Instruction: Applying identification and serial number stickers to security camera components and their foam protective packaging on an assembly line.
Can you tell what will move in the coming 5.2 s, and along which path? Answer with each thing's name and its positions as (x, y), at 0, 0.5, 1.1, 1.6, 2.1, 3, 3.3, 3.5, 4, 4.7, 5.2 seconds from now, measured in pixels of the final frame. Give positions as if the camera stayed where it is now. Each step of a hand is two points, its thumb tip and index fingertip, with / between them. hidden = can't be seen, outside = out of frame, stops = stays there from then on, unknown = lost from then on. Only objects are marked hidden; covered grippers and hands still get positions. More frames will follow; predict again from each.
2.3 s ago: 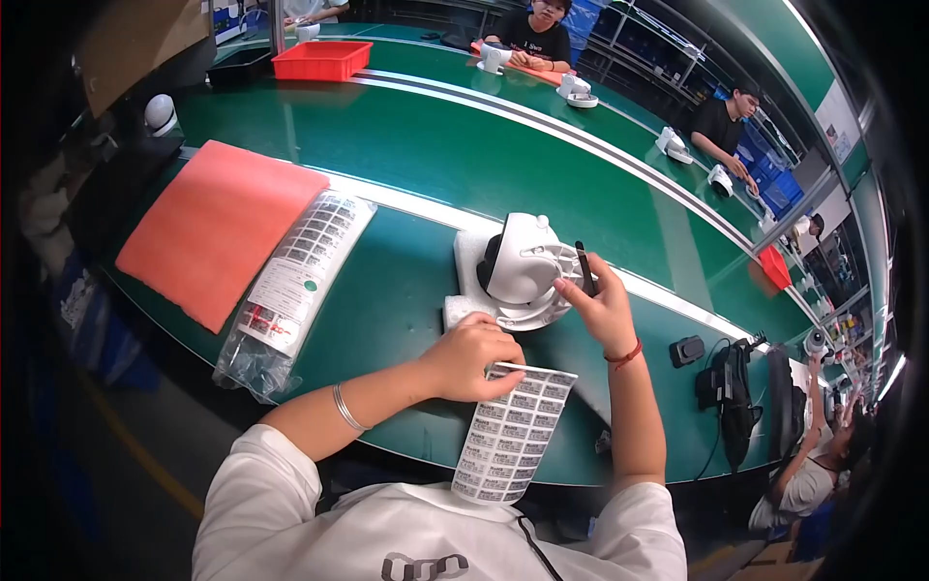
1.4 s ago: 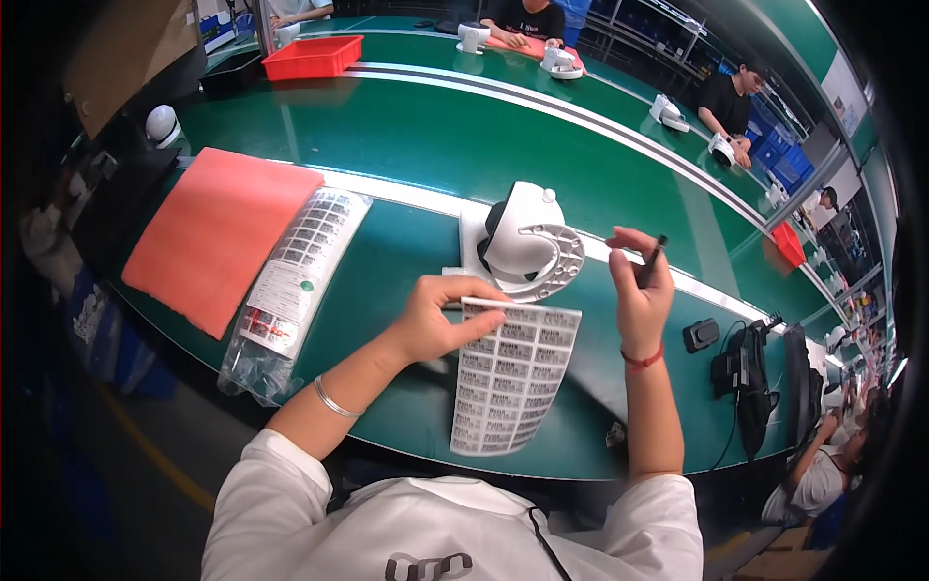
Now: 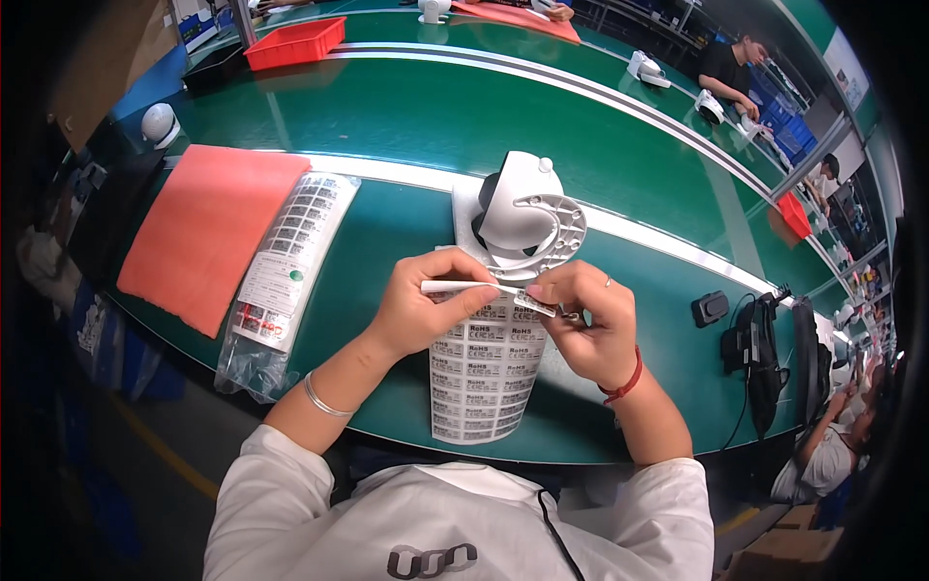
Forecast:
sheet of printed stickers: (486, 363) (479, 355) (477, 352) (444, 375) (433, 389) (432, 388) (431, 387) (429, 388) (431, 388) (438, 387) (438, 383)
black tweezers: (570, 314) (700, 309) (613, 313) (631, 307) (568, 322) (566, 316) (564, 313) (576, 295) (543, 319) (541, 311) (667, 209)
left hand: (492, 296)/(488, 286) (488, 285)/(486, 268) (487, 278)/(482, 258) (477, 307)/(492, 264) (473, 322)/(499, 264) (472, 320)/(498, 266) (471, 322)/(498, 266) (471, 324)/(497, 265) (473, 325)/(497, 265) (479, 320)/(503, 262) (475, 312)/(480, 248)
right hand: (533, 304)/(540, 296) (702, 278)/(655, 283) (574, 302)/(571, 272) (600, 291)/(601, 272) (554, 304)/(544, 295) (547, 299)/(540, 291) (542, 302)/(541, 290) (547, 291)/(546, 275) (530, 301)/(526, 286) (542, 303)/(534, 283) (648, 214)/(632, 196)

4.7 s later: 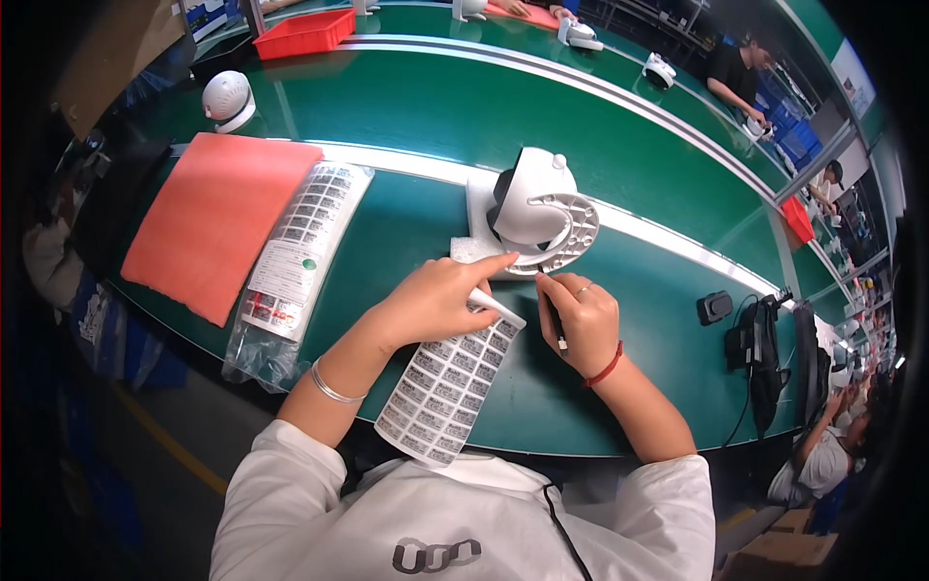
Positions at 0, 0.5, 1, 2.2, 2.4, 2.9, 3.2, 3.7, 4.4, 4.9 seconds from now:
white security camera: (541, 211) (541, 211) (549, 197) (625, 160) (634, 162) (646, 168) (700, 206) stops
black tweezers: (552, 308) (678, 212) (618, 196) hidden hidden hidden hidden hidden hidden hidden
left hand: (490, 315)/(516, 258) (487, 307)/(492, 244) (485, 303)/(488, 251) (488, 312)/(495, 260) stops
right hand: (552, 300)/(546, 279) (659, 217)/(645, 199) (590, 211)/(601, 193) (611, 194)/(615, 188) (616, 199)/(619, 194) (620, 203)/(629, 207) (617, 206)/(622, 215) (629, 211)/(634, 217) (647, 219)/(648, 223) (650, 219)/(650, 225)

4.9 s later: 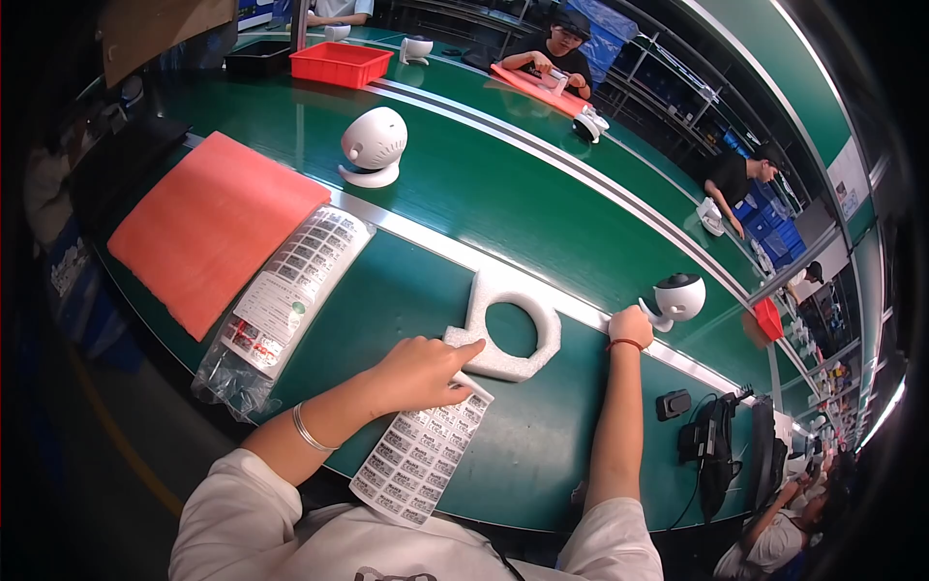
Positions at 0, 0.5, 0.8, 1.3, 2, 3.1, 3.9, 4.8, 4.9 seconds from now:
white security camera: (373, 145) (373, 145) (373, 145) (404, 167) (486, 216) (542, 313) stops
sheet of printed stickers: (421, 450) (420, 451) (432, 476) (449, 470) (452, 489) (504, 417) (497, 420) (485, 416) (479, 419)
black tweezers: hidden (609, 289) hidden hidden hidden (592, 399) (588, 402) stops
left hand: (463, 390)/(475, 345) (464, 391)/(477, 344) (489, 433)/(512, 404) (498, 415)/(497, 399) (494, 431)/(524, 401) (502, 376)/(500, 368) (500, 374)/(499, 371) (497, 369)/(509, 336) (497, 371)/(507, 331)
right hand: (626, 314)/(626, 319) (611, 290)/(615, 291) (550, 247)/(556, 247) (398, 219)/(404, 188) (527, 230)/(538, 229) (538, 401)/(550, 366) (558, 384)/(564, 384) (550, 402)/(562, 375) (549, 398)/(558, 377)

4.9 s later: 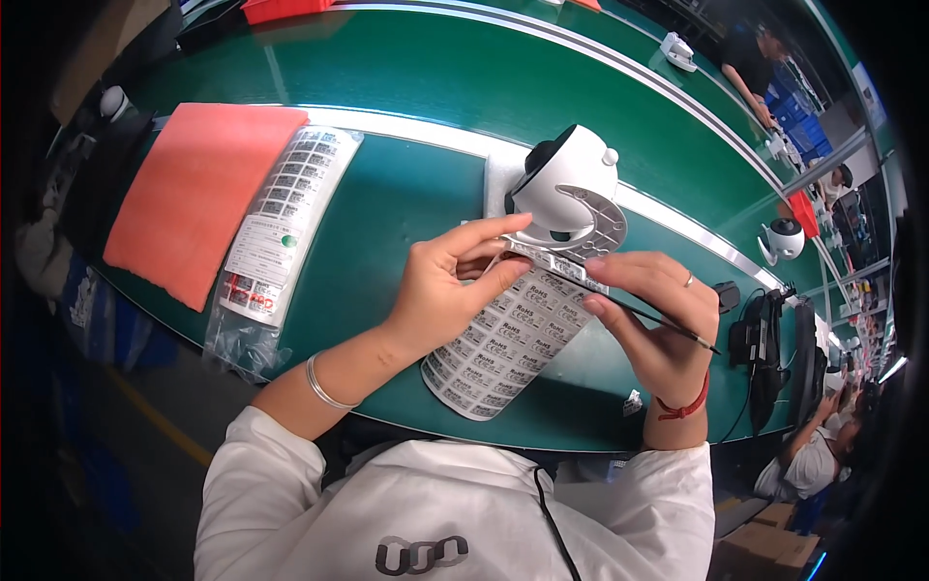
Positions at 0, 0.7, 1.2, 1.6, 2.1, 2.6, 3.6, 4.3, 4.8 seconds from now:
white security camera: (569, 189) (569, 189) (569, 189) (569, 189) (569, 189) (569, 189) (569, 189) (567, 200) (618, 112)
sheet of printed stickers: (508, 331) (457, 357) (454, 349) stops
black tweezers: (636, 306) (619, 341) (568, 317) (563, 316) (579, 298) (536, 318) (528, 308) hidden hidden
left hand: (522, 270)/(528, 219) (514, 302)/(522, 223) (499, 289)/(509, 223) (497, 291)/(509, 227) (501, 289)/(509, 229) (495, 293)/(505, 230) (490, 286)/(498, 228) (502, 295)/(511, 239) (494, 290)/(504, 238)
right hand: (589, 300)/(599, 271) (612, 319)/(606, 317) (569, 315)/(560, 292) (562, 309)/(556, 286) (564, 295)/(569, 281) (536, 308)/(531, 284) (526, 301)/(524, 281) (634, 231)/(621, 201) (628, 136)/(642, 141)

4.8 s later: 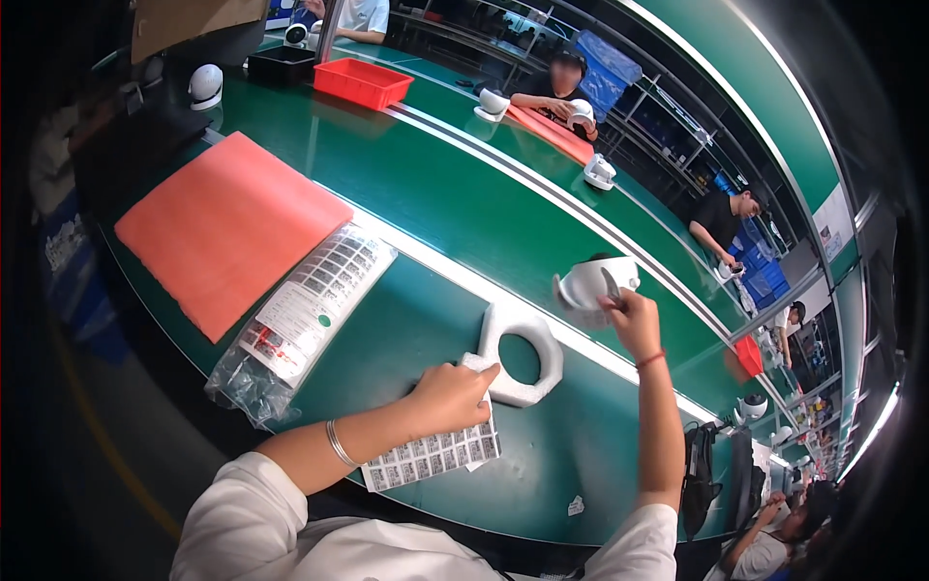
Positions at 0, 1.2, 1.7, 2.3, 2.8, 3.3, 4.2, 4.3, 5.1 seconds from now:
white security camera: (597, 286) (732, 347) stops
sheet of printed stickers: (433, 443) (478, 463) (479, 461) (465, 471) (462, 471) (465, 476) stops
left hand: (478, 407)/(491, 369) (510, 414)/(517, 404) (507, 415)/(512, 403) (509, 427)/(512, 409) (506, 443)/(501, 430) (505, 446)/(498, 436) (500, 448)/(499, 424) (502, 447)/(497, 426) (502, 447)/(491, 432)
right hand: (599, 303)/(609, 307) (613, 434)/(594, 445) (523, 508)/(549, 500) (511, 458)/(522, 448) (510, 457)/(517, 454) stops

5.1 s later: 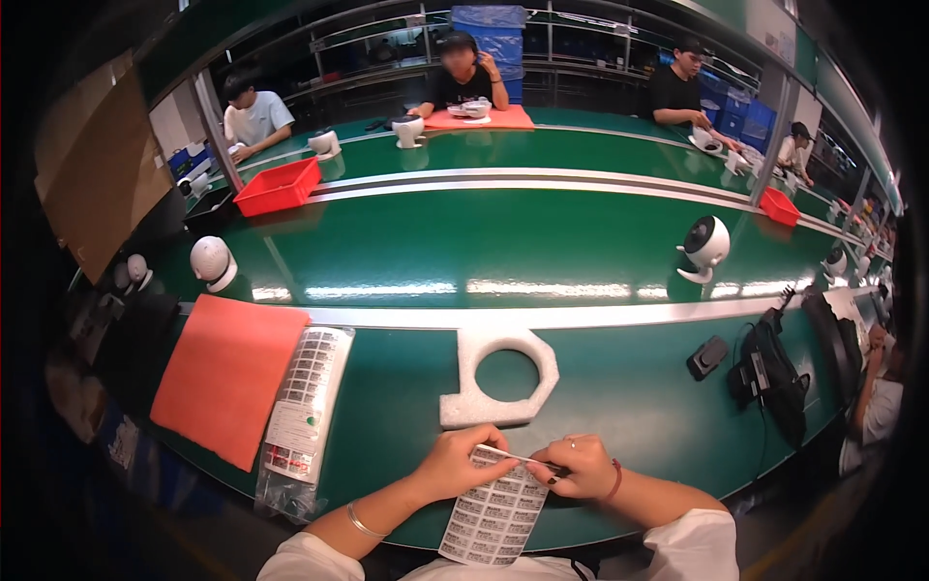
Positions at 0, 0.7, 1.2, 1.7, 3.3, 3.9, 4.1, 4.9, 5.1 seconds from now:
sheet of printed stickers: (496, 507) (496, 507) (502, 508) (502, 507) (505, 495) (453, 419) (455, 417) (448, 407) (487, 479)
black tweezers: (555, 471) (555, 467) (563, 462) (560, 460) (565, 459) (594, 440) (594, 439) hidden hidden
left hand: (516, 463)/(502, 451) (518, 460)/(506, 446) (521, 461)/(511, 447) (520, 459)/(510, 449) (518, 451)/(514, 440) (435, 380)/(431, 369) (437, 385)/(437, 367) (445, 387)/(444, 374) (492, 458)/(501, 449)
right hand: (531, 467)/(537, 466) (535, 465)/(540, 462) (540, 460)/(545, 458) (537, 460)/(541, 456) (538, 457)/(541, 453) (564, 435)/(559, 407) (567, 434)/(563, 408) (464, 309)/(464, 307) (393, 282)/(394, 276)

